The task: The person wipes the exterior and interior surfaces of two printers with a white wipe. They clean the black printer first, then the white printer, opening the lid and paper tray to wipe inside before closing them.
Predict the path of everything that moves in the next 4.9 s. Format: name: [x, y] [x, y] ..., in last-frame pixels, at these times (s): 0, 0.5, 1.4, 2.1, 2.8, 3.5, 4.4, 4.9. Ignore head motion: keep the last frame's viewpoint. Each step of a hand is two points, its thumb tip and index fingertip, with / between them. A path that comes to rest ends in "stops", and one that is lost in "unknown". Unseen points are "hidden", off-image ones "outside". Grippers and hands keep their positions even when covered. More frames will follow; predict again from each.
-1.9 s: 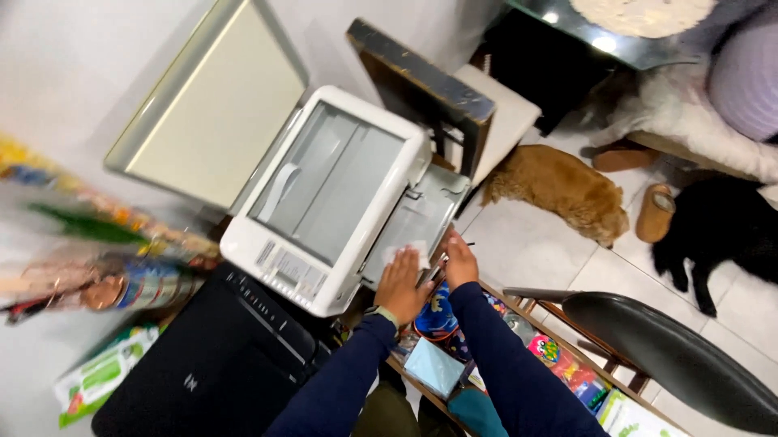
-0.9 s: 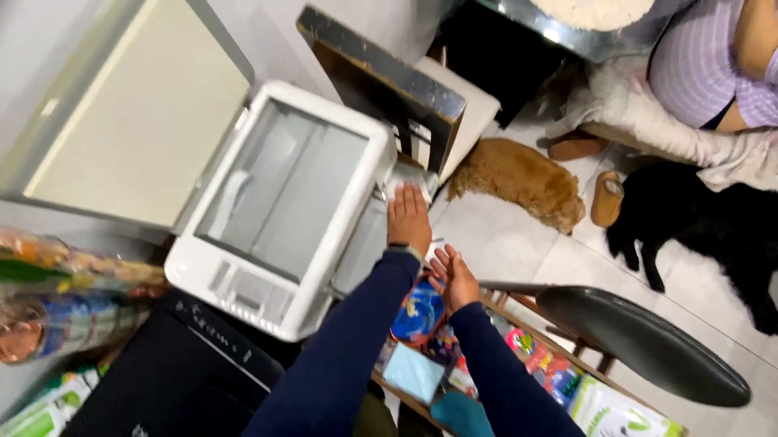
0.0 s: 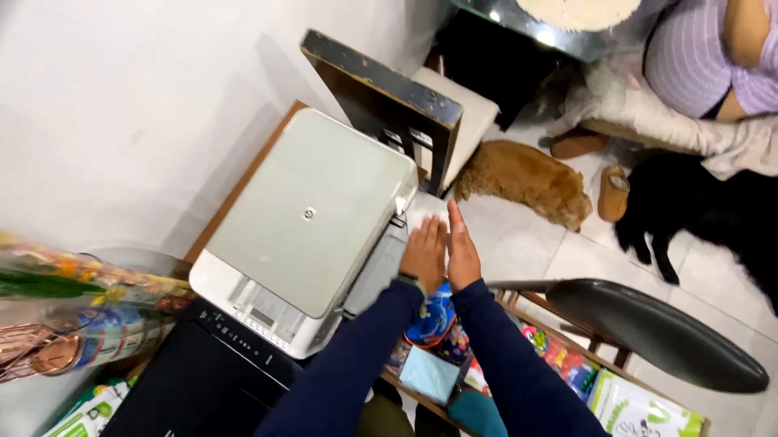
white wipe: [427, 216] [394, 272] [430, 238] [449, 234] [450, 275] [448, 331] [426, 298] [377, 337]
left hand: [441, 250]/[445, 221] [421, 311]/[406, 271] [436, 263]/[442, 236] [450, 242]/[451, 238] [458, 308]/[469, 281] [458, 366]/[471, 342] [453, 335]/[445, 300] [408, 372]/[401, 343]
right hand: [462, 222]/[454, 201] [435, 256]/[436, 249] [473, 263]/[456, 260] [481, 260]/[464, 256] [475, 275]/[472, 279] [490, 335]/[485, 328] [506, 353]/[487, 337] [488, 285]/[496, 280]

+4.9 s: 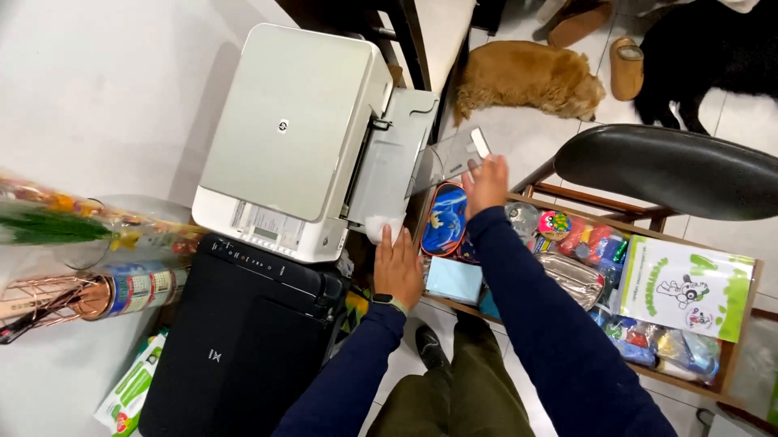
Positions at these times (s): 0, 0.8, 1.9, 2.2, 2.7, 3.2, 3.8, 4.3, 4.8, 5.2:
white wipe: [383, 228] [374, 196] hidden hidden hidden hidden hidden hidden [345, 210] [362, 143]
left hand: [421, 255]/[408, 229] [396, 214]/[394, 191] [342, 142]/[345, 112] [341, 145]/[343, 110] [343, 146]/[343, 112] [343, 146]/[344, 111] [344, 140]/[339, 101] [336, 138]/[339, 103] stops
right hand: [490, 158]/[500, 155] [416, 144]/[415, 136] [352, 146]/[375, 118] [380, 96]/[392, 73] [363, 103]/[375, 73] [371, 131]/[386, 108] [374, 102]/[386, 75] [333, 183]/[347, 145] [338, 234]/[349, 198] [360, 165]/[368, 137]

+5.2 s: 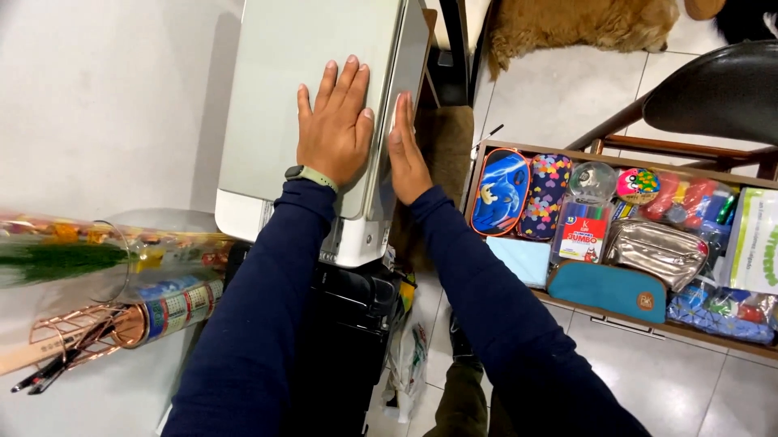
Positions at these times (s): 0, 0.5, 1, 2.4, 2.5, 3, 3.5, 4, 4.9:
white wipe: [396, 112] [376, 205] hidden [380, 244] [360, 250] [308, 222] [236, 212] [277, 183] outside
left hand: [366, 112]/[366, 67] [362, 113]/[363, 69] [347, 114]/[342, 66] [331, 254]/[325, 208] [320, 253]/[315, 209] [302, 258]/[297, 231] [277, 214]/[245, 201] [288, 192]/[270, 177] [360, 12]/outside
right hand: [397, 138]/[402, 103] [376, 236]/[378, 192] [378, 114]/[394, 75] [358, 275]/[371, 237] [350, 291]/[351, 251] [324, 244]/[306, 223] [371, 205]/[350, 184] [360, 209]/[344, 186] [378, 150]/[364, 64]

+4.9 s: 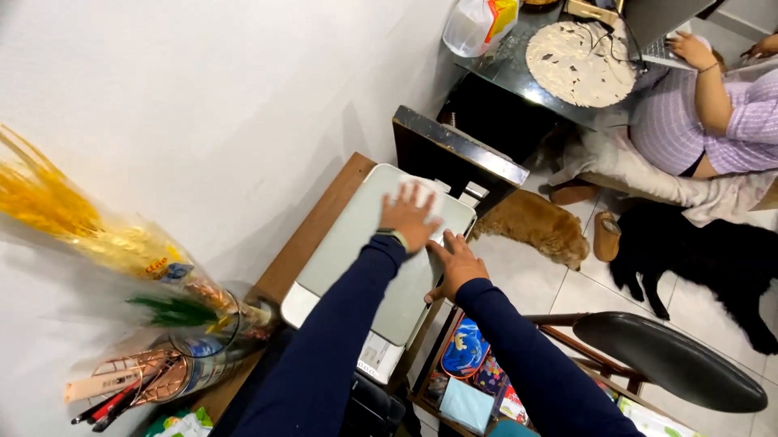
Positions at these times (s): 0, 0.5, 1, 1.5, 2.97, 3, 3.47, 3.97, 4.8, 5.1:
white wipe: [419, 193] [355, 242] [349, 325] [349, 322] [319, 273] [319, 274] [349, 267] [383, 202] [272, 270] [254, 263]
white printer with grey lid: [379, 267] [379, 267] [379, 267] [376, 265] [349, 222] stops
left hand: [441, 218]/[432, 194] [383, 257]/[364, 234] [402, 354]/[355, 317] [389, 357]/[353, 318] [356, 309]/[323, 269] [356, 309]/[322, 269] [385, 317]/[362, 264] [419, 254]/[403, 200] [326, 264]/[285, 260] [305, 242]/[264, 253]
right hand: [426, 303]/[430, 243] [423, 303]/[431, 245] [422, 299]/[442, 243] [410, 287]/[430, 269] [380, 245]/[405, 235] [380, 245]/[404, 234] [425, 212]/[417, 193] [431, 228]/[409, 199] [372, 270]/[346, 253] [375, 288]/[342, 265]

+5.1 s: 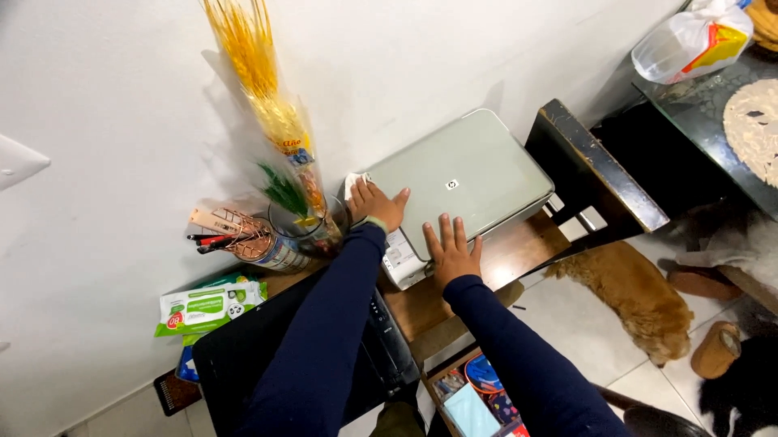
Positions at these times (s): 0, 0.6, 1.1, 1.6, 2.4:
white wipe: [357, 186] [384, 253] [321, 313] [352, 272] [204, 333]
left hand: [406, 189]/[367, 183] [427, 273]/[399, 252] [346, 323]/[341, 312] [377, 294]/[367, 267] [245, 340]/[219, 321]
right hand: [443, 260]/[426, 225] [433, 263]/[426, 224] [406, 299]/[403, 271] [390, 311]/[391, 291] [320, 360]/[339, 318]

